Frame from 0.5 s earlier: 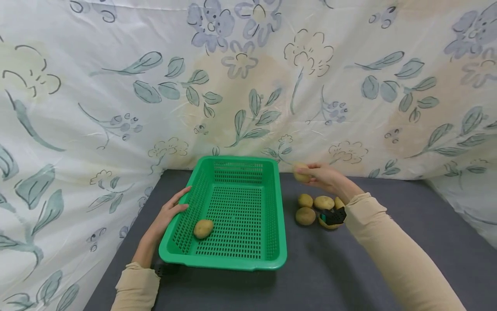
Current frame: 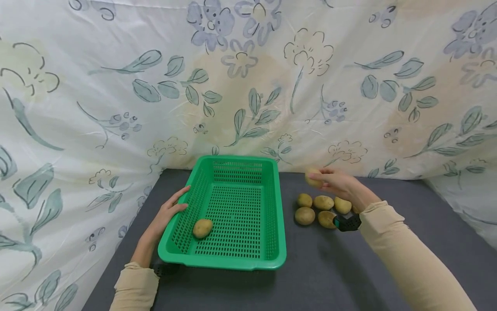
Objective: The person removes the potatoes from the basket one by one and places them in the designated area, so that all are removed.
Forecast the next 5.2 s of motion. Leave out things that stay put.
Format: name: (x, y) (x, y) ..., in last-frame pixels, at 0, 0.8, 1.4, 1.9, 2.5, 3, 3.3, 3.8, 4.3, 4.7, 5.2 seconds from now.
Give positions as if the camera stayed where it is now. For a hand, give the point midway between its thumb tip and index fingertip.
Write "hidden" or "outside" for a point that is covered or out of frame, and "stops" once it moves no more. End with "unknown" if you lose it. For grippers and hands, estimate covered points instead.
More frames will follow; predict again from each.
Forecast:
pale brown potato: (314, 177) (340, 193) (353, 210) (351, 217) stops
right hand: (313, 174) (343, 189) (351, 209) (352, 216) (348, 218) (350, 217) (353, 217) (359, 215) (375, 203) (378, 194) (376, 182)

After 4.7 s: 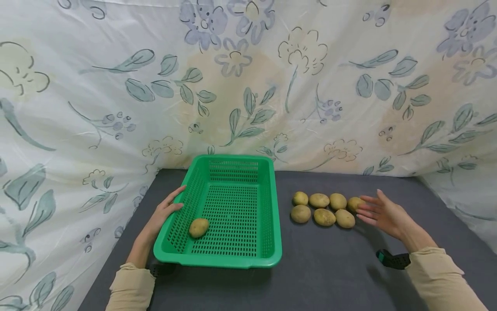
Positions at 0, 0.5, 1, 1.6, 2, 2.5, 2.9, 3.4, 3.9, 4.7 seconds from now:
right hand: (373, 193) (370, 180) (349, 168) (320, 156) (303, 149) (281, 142) (262, 142) (238, 151) (224, 163) (205, 186)

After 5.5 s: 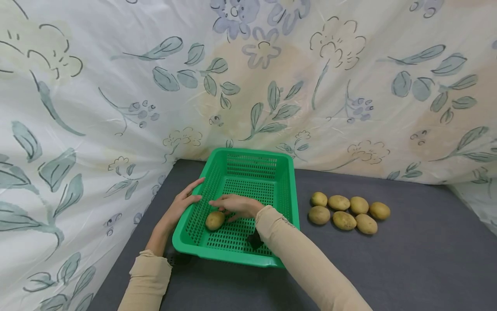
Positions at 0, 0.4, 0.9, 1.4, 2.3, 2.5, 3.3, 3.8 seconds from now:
yellow oval potato: (215, 220) (215, 221) (215, 221) (214, 222) (215, 218) (215, 212) (228, 191) (242, 180)
right hand: (212, 204) (210, 214) (212, 219) (212, 221) (214, 216) (214, 211) (228, 190) (243, 178)

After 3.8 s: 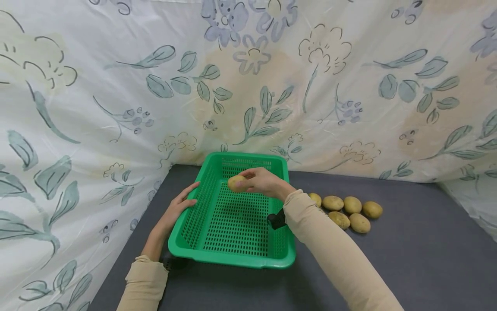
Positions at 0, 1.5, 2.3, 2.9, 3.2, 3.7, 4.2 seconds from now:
yellow oval potato: (237, 183) (272, 164) (306, 169) (327, 174) (336, 177) (353, 185) (368, 198)
right hand: (237, 181) (274, 160) (310, 164) (333, 169) (344, 173) (360, 180) (377, 192)

